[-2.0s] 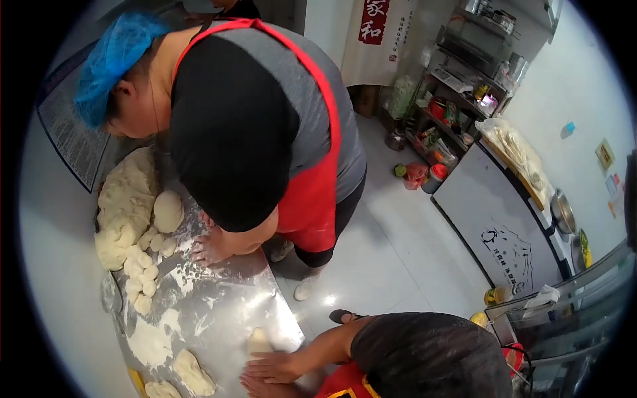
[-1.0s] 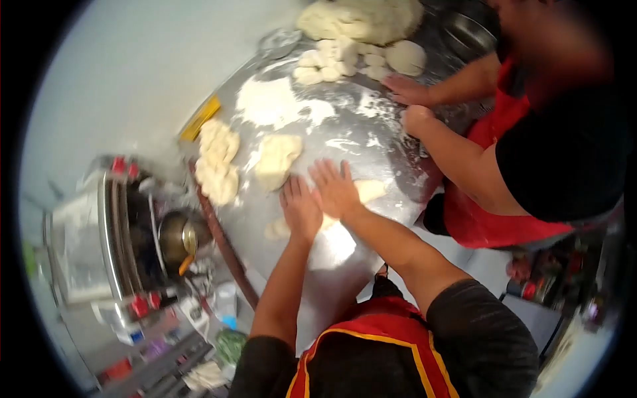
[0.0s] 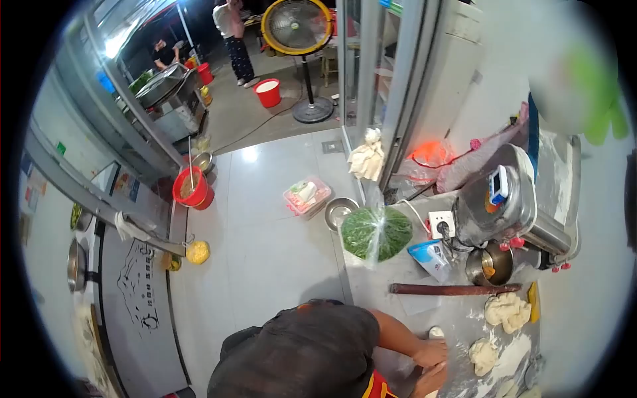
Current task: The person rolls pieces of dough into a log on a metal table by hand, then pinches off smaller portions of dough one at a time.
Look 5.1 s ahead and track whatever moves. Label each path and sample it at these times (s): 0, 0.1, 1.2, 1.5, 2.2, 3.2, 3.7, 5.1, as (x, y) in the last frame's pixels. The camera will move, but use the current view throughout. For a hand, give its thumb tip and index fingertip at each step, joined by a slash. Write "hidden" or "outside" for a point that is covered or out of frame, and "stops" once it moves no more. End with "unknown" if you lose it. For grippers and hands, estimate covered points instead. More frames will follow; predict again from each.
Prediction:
dough log: (435, 363) (428, 364) (413, 362) (429, 361) (428, 360) (429, 355) (435, 365) (441, 366)
left hand: (435, 365)/(439, 360) (427, 365)/(430, 361) (416, 376)/(424, 369) (445, 368)/(451, 360) (437, 366)/(450, 358) (436, 359)/(446, 353) (448, 349)/(460, 344) (448, 362)/(464, 351)
right hand: (437, 364)/(443, 364) (427, 365)/(433, 364) (415, 364)/(426, 362) (438, 369)/(449, 369) (442, 370)/(450, 372) (441, 354)/(454, 354) (451, 350)/(461, 355) (443, 394)/(455, 397)

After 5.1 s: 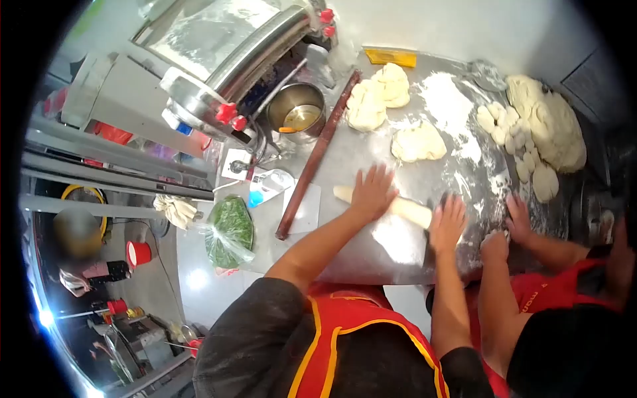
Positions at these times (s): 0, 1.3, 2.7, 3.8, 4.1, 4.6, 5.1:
dough log: (396, 206) (375, 202) (368, 203) (373, 224) (378, 228) stops
flattened dough lump: (418, 143) (418, 143) (418, 143) (418, 143) (418, 146) (433, 117) (402, 58)
left hand: (394, 197)/(390, 174) (402, 202)/(401, 185) (377, 205)/(367, 181) (359, 214)/(355, 214) (365, 180)/(364, 161) (366, 179)/(367, 157) (368, 179)/(368, 157)
right hand: (437, 212)/(452, 197) (418, 202)/(429, 187) (387, 196)/(399, 176) (391, 206)/(406, 195) (399, 164)/(430, 140) (430, 119)/(438, 112) (422, 74)/(436, 63)

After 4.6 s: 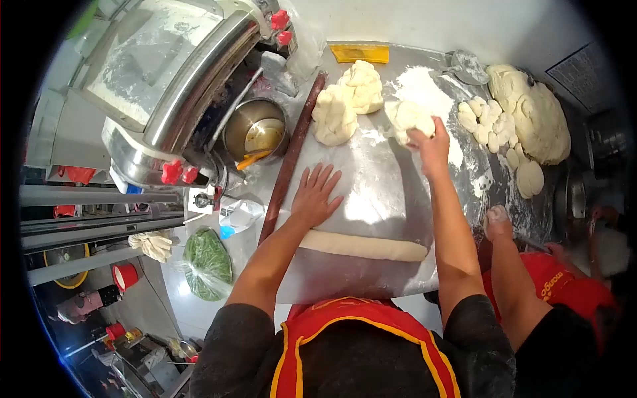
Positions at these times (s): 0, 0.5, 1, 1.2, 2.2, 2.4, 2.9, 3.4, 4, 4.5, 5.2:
dough log: (358, 246) (358, 246) (358, 246) (358, 246) (368, 249) (356, 241) (359, 234) (358, 208) (359, 207) (364, 249) (362, 245)
flattened dough lump: (409, 119) (370, 54) stops
left hand: (339, 197)/(338, 172) (341, 197)/(338, 171) (339, 198)/(338, 173) (339, 197)/(339, 172) (374, 256)/(381, 235) (358, 261)/(360, 236) (359, 248)/(361, 224) (339, 199)/(329, 176) (339, 202)/(331, 180) (353, 269)/(353, 245) (418, 257)/(421, 233)
right hand: (407, 130)/(416, 119) (395, 73)/(411, 58) (396, 158)/(410, 142) (410, 217)/(412, 198) (421, 264)/(429, 249) (383, 260)/(397, 238) (391, 253)/(398, 230) (387, 198)/(401, 178) (356, 199)/(368, 176) (404, 268)/(418, 245) (424, 257)/(429, 238)

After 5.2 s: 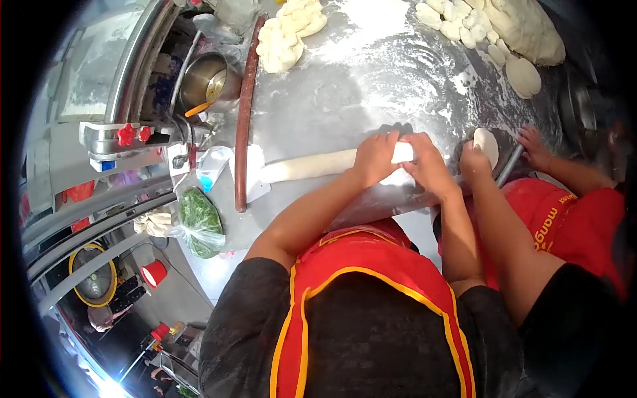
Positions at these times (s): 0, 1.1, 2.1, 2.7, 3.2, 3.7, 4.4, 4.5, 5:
dough log: (336, 162) (335, 160) (325, 160) (327, 160) (318, 158) (317, 160) (318, 159) (309, 159) (308, 157)
small dough portion: hidden (408, 136) (398, 56) stops
small dough portion: hidden hidden hidden (389, 136) (408, 78) stops
small dough portion: hidden hidden hidden hidden hidden hidden (378, 137) (385, 119) (366, 59)
left hand: (399, 163)/(396, 135) (395, 149)/(391, 143) (385, 139)/(375, 118) (375, 148)/(373, 142) (380, 135)/(363, 119) (371, 152)/(359, 131) (360, 145)/(353, 142) (361, 138)/(349, 130) (350, 144)/(333, 128)
right hand: (405, 161)/(404, 137) (397, 144)/(400, 134) (386, 91)/(395, 74) (379, 145)/(377, 136) (402, 89)/(408, 75) (357, 145)/(356, 129) (366, 145)/(363, 134) (372, 125)/(368, 110) (356, 79)/(362, 61)

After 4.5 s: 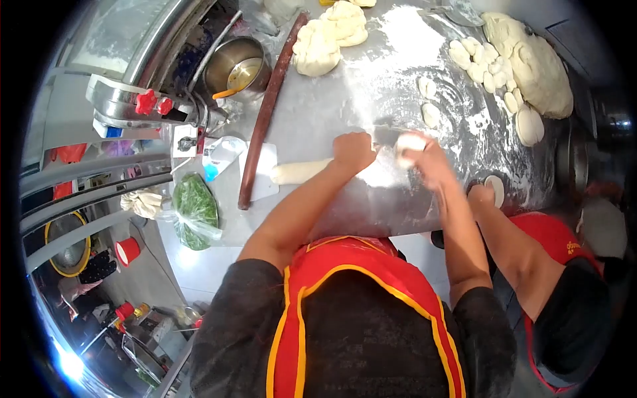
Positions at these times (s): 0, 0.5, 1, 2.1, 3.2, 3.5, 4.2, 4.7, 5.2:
dough log: (323, 169) (323, 167) (324, 170) (319, 168) (313, 162) (319, 162) (309, 165) (316, 163) (318, 166)
small dough portion: (408, 147) (400, 85) stops
small dough portion: hidden hidden (374, 160) (407, 114) stops
small dough portion: hidden hidden hidden (357, 157) (372, 84) (375, 89) stops
small dough portion: hidden hidden hidden hidden hidden (351, 154) (378, 144) (382, 118) (382, 118)
left hand: (379, 159)/(369, 149) (368, 163)/(355, 144) (366, 169)/(360, 163) (358, 172)/(347, 151) (340, 165)/(326, 147) (351, 168)/(339, 150) (346, 161)/(334, 147) (338, 172)/(325, 153) (342, 166)/(336, 165)
right hand: (398, 151)/(396, 136) (389, 103)/(397, 86) (365, 169)/(367, 154) (348, 167)/(349, 151) (362, 96)/(375, 77) (342, 165)/(343, 146) (366, 154)/(368, 140) (348, 147)/(356, 124) (338, 166)/(340, 153)

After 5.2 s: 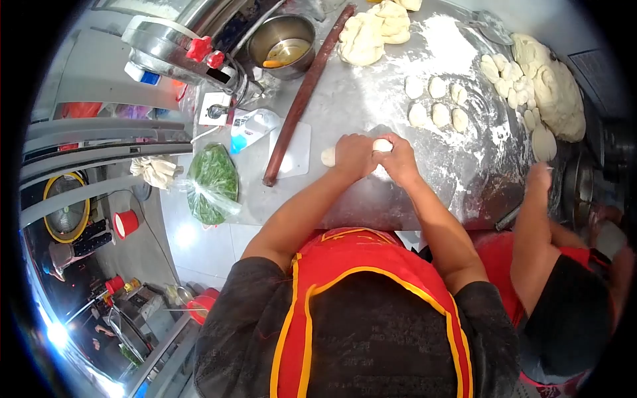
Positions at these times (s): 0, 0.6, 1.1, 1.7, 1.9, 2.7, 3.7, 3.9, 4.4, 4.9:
dough log: (353, 151) (346, 133) (353, 142) (354, 151) (346, 153) (350, 143) (338, 137) (340, 131) (368, 106) (363, 111)
small dough portion: (382, 146) (392, 77) stops
small dough portion: hidden hidden (368, 137) (376, 149) (378, 157) (394, 106) (394, 106) (394, 106) (394, 106) hidden
small dough portion: hidden hidden hidden hidden hidden (361, 140) (366, 77) stops
left hand: (376, 155)/(370, 153) (362, 150)/(347, 117) (368, 150)/(361, 136) (364, 158)/(360, 157) (363, 155)/(354, 154) (359, 157)/(346, 139) (349, 141)/(346, 139) (344, 133)/(348, 130) (338, 118)/(345, 126) (344, 100)/(342, 92)
right hand: (375, 154)/(376, 141) (384, 88)/(389, 80) (359, 145)/(359, 127) (367, 156)/(369, 145) (371, 157)/(369, 147) (350, 150)/(348, 133) (367, 86)/(371, 73) (365, 89)/(369, 74) (362, 110)/(369, 103) (374, 86)/(379, 78)

